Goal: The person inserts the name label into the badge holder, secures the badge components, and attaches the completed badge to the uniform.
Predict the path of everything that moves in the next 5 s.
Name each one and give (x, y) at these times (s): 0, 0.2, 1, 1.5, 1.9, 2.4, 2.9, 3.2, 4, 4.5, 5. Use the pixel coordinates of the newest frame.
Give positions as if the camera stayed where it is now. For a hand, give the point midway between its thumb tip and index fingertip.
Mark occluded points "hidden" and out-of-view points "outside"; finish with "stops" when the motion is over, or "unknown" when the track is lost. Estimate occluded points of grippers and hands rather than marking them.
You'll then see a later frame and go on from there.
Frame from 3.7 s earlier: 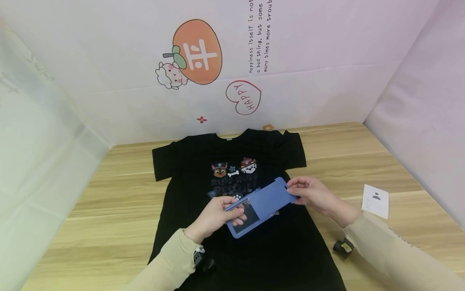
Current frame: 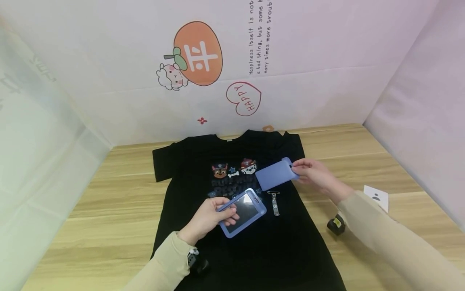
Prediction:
right hand: (296, 168) (294, 167) (289, 167) (289, 170) (290, 172) (292, 171) (295, 167) (301, 163) (346, 164) (368, 176) (379, 187)

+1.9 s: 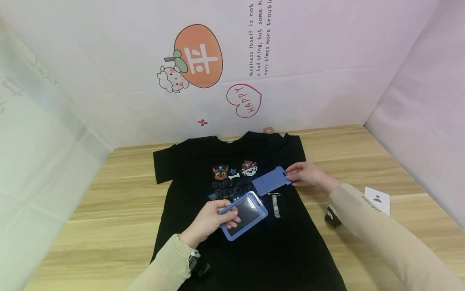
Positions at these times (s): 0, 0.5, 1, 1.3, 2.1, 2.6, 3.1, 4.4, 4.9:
right hand: (291, 174) (293, 173) (295, 169) (302, 164) (347, 165) (369, 177) (380, 189) (374, 196) (375, 195)

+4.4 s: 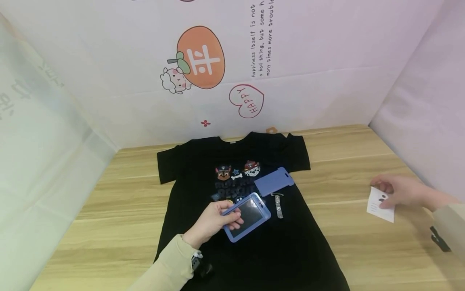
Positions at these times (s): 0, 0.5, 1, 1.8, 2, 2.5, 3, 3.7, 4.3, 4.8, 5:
white ID name card: (381, 205) (382, 204) (381, 204) (356, 197) (350, 195) (334, 196) (314, 199) (292, 203) (287, 200) (291, 210) (292, 211)
right hand: (379, 196) (380, 196) (382, 194) (364, 185) (358, 185) (342, 186) (323, 186) (302, 193) (301, 199) (304, 198) (305, 199)

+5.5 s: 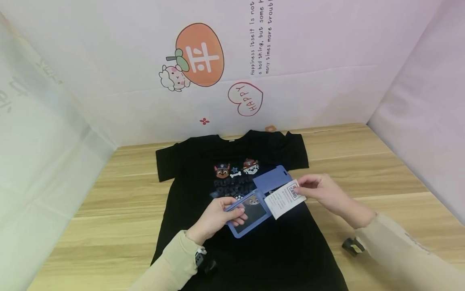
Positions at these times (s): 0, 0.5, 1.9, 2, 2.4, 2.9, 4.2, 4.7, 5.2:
white ID name card: (285, 199) (273, 195) (252, 206) (252, 206) (248, 209) (247, 210) (245, 211) stops
right hand: (298, 190) (288, 186) (265, 194) (263, 195) (260, 196) (261, 192) (289, 166) (294, 164) (292, 165)

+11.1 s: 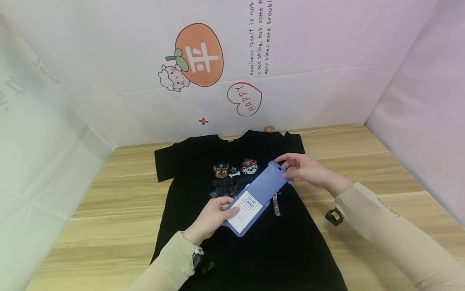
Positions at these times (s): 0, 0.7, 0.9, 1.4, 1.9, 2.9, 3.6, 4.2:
blue badge holder back cover: (268, 184) (265, 187) (264, 188) (261, 191) (258, 196) (253, 201) (255, 192) (253, 192)
white ID name card: (244, 212) (244, 214) (243, 214) (242, 216) (241, 219) (239, 223) (235, 207) (234, 206)
left hand: (245, 208) (246, 208) (245, 208) (245, 208) (246, 209) (245, 210) (240, 199) (238, 197)
right hand: (284, 168) (281, 171) (281, 171) (278, 175) (274, 180) (271, 184) (274, 178) (273, 180)

